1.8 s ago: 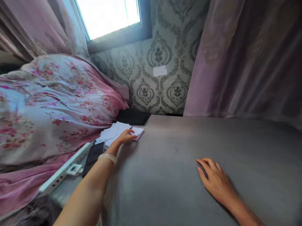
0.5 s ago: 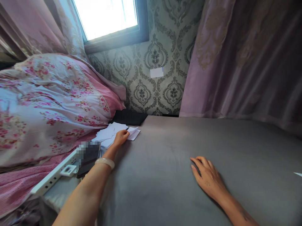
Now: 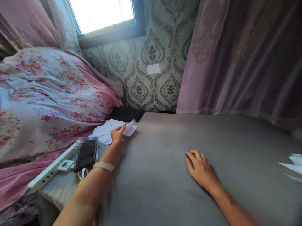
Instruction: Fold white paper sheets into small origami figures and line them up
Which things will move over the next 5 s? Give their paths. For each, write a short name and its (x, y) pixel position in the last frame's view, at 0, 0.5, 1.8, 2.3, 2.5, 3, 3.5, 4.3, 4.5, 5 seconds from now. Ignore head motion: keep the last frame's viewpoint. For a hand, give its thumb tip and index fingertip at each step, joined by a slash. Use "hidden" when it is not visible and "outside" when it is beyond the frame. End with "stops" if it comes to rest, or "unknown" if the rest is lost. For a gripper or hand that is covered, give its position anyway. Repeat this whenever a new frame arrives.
small white paper sheet: (129, 127) (127, 120) (175, 159) (181, 154) (180, 155) (179, 154) (178, 153) (179, 154) (179, 156) (180, 157)
left hand: (126, 126)/(127, 128) (123, 120)/(123, 121) (168, 145)/(168, 148) (183, 171)/(186, 165) (182, 169)/(184, 170) (181, 165)/(181, 167) (181, 167)/(181, 169) (175, 164)/(178, 165) (175, 166)/(179, 168) (173, 159)/(172, 162)
right hand: (188, 159)/(184, 154) (188, 160)/(184, 155) (185, 162)/(185, 165) (186, 162)/(184, 167) (185, 163)/(185, 170) (192, 166)/(187, 160) (185, 167)/(182, 168) (186, 168)/(181, 164) (190, 169)/(183, 165) (190, 165)/(186, 167)

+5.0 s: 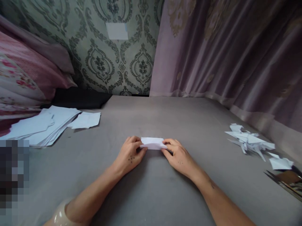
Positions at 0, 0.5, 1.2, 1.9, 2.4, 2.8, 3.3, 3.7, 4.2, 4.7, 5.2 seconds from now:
left hand: (146, 147)/(145, 150) (145, 142)/(141, 147) (151, 152)/(154, 150) (153, 146)/(154, 146) (152, 143)/(151, 146) (149, 155)/(152, 151) (152, 145)/(150, 149) (152, 146)/(155, 144) (153, 149)/(156, 146) (155, 151)/(156, 148) (150, 148)/(150, 150)
right hand: (163, 149)/(159, 151) (163, 143)/(165, 149) (163, 153)/(153, 148) (166, 142)/(163, 142) (166, 147)/(156, 144) (160, 149)/(158, 149) (160, 144)/(163, 150) (161, 145)/(162, 145) (165, 147)/(158, 142) (163, 153)/(159, 142) (162, 147)/(159, 148)

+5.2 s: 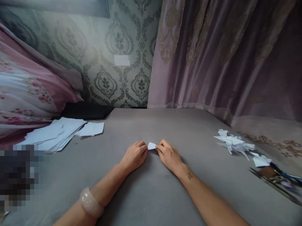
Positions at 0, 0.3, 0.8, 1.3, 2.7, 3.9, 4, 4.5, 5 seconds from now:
small white paper sheet: (152, 146) (151, 148) (152, 148) (152, 147) (150, 151) (151, 151) (152, 147) (147, 137) (149, 137)
left hand: (148, 150)/(148, 153) (147, 149)/(148, 152) (147, 148)/(146, 151) (147, 152)/(152, 154) (142, 155)/(147, 156) (146, 152)/(147, 150) (145, 144)/(145, 144) (148, 134)/(148, 135) (147, 135)/(148, 135)
right hand: (158, 149)/(156, 151) (156, 149)/(155, 151) (156, 147)/(158, 151) (156, 149)/(151, 150) (152, 159)/(153, 154) (159, 153)/(155, 153) (160, 149)/(156, 150) (153, 138)/(150, 137) (154, 140)/(156, 134)

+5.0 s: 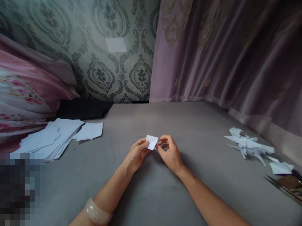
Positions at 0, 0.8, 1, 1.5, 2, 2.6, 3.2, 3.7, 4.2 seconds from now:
small white paper sheet: (152, 143) (153, 144) (151, 145) (148, 144) (156, 145) (155, 147) (156, 143) (150, 147) (150, 149)
left hand: (151, 141)/(151, 139) (151, 141)/(151, 140) (150, 140)/(149, 139) (147, 138)/(147, 137) (157, 146)/(156, 144) (153, 143)/(155, 146) (161, 149)/(158, 143) (149, 143)/(148, 143) (141, 147)/(144, 141)
right hand: (158, 145)/(161, 139) (157, 147)/(154, 147) (159, 147)/(154, 147) (155, 152)/(150, 152) (158, 146)/(158, 144) (157, 147)/(158, 141) (155, 151)/(155, 144) (157, 148)/(156, 145) (161, 150)/(155, 149)

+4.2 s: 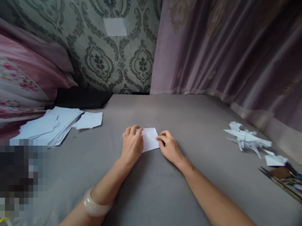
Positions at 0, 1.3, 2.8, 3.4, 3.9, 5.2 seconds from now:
left hand: (141, 137)/(144, 131) (151, 144)/(151, 146) (149, 142)/(149, 136) (143, 140)/(146, 140) (149, 139)/(146, 126) (152, 146)/(158, 148)
right hand: (161, 141)/(155, 140) (161, 147)/(158, 149) (159, 152)/(155, 150) (155, 152)/(152, 147) (157, 153)/(152, 148) (169, 150)/(159, 145)

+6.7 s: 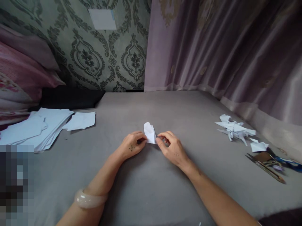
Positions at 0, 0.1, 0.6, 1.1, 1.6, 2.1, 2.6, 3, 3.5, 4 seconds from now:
left hand: (144, 141)/(148, 142) (145, 142)/(149, 143) (146, 136)/(146, 126) (152, 144)/(151, 145) (153, 140)/(151, 143) (151, 141)/(151, 137) (145, 135)/(149, 128) (149, 139)/(151, 140) (150, 142)/(153, 144) (150, 143)/(155, 144)
right hand: (158, 139)/(158, 138) (153, 142)/(155, 138) (159, 138)/(154, 137) (161, 144)/(158, 144) (159, 141)/(159, 142) (161, 145)/(154, 147) (161, 147)/(152, 142) (162, 147)/(152, 146) (169, 146)/(159, 148) (167, 145)/(157, 142)

